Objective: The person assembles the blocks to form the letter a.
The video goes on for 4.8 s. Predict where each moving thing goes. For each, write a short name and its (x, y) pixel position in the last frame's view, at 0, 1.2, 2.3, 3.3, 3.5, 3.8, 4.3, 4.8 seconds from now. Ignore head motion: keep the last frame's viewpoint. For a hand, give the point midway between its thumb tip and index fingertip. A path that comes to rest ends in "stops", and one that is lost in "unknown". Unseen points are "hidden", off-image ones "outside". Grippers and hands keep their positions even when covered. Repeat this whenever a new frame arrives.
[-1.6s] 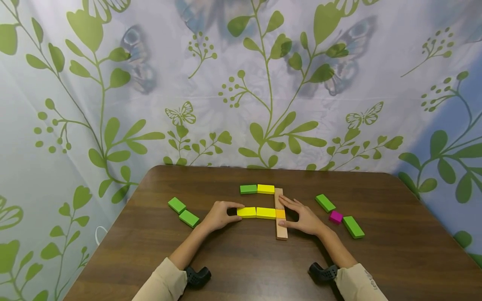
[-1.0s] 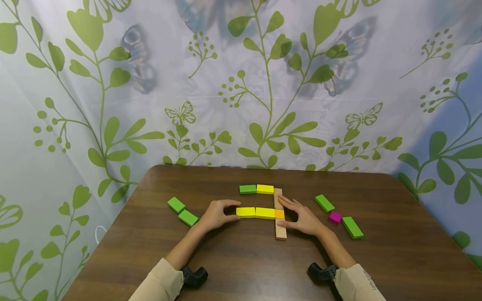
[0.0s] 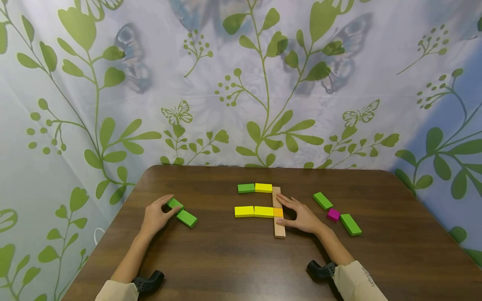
green rectangular block: (175, 204) (226, 223) stops
left hand: (179, 202) (233, 221) (229, 221) (230, 221) (231, 222) (230, 221) (211, 216) (200, 216)

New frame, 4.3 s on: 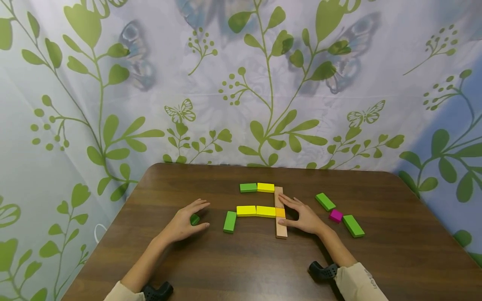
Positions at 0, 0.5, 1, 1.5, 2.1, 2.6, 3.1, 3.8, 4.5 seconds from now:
green rectangular block: (194, 219) (194, 219) (190, 216) (196, 223) (213, 238) (212, 238) (215, 243) (226, 244) (230, 244)
left hand: (213, 215) (202, 215) (198, 216) (205, 224) (222, 240) (216, 237) (214, 239) (222, 241) (227, 242)

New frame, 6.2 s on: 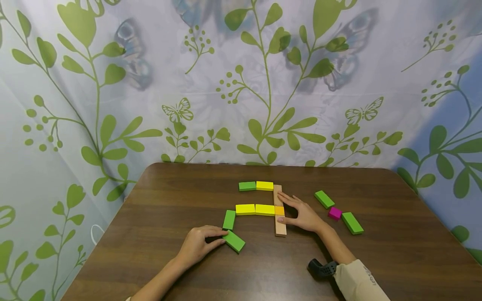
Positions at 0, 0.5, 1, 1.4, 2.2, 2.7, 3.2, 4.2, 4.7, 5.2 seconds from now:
left hand: (230, 238) (230, 238) (230, 239) (232, 240) (233, 239) (233, 239) (229, 220) (234, 214) stops

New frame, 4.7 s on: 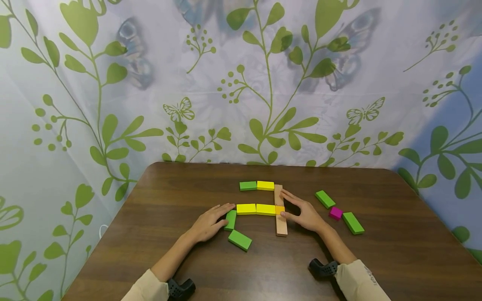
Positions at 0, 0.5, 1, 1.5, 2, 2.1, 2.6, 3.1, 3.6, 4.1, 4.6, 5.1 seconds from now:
green rectangular block: (325, 199) (325, 199) (325, 199) (324, 198) (320, 201) (320, 201) (312, 193) (295, 200) (273, 233) (267, 250) stops
right hand: (285, 205) (292, 201) (318, 190) (325, 195) (322, 198) (321, 198) (312, 191) (293, 201) (270, 236) (263, 251) stops

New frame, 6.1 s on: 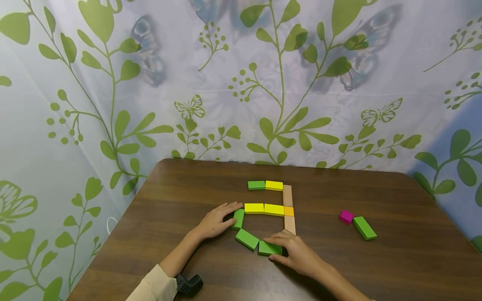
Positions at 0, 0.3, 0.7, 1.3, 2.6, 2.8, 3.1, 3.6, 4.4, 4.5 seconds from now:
magenta cube block: (346, 217) (346, 217) (346, 217) (346, 217) (346, 217) (346, 216) (346, 217) (333, 217) (309, 239) (308, 241)

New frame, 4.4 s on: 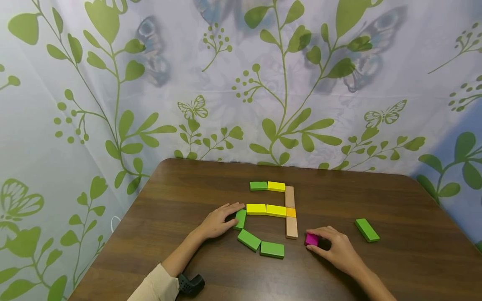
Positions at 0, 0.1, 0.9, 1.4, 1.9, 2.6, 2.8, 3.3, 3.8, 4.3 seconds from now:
magenta cube block: (311, 240) (311, 242) (307, 249) (296, 250) (292, 246) stops
right hand: (311, 241) (309, 242) (313, 250) (305, 251) (302, 246) (301, 247) (300, 250) (299, 250) (298, 249) (306, 246)

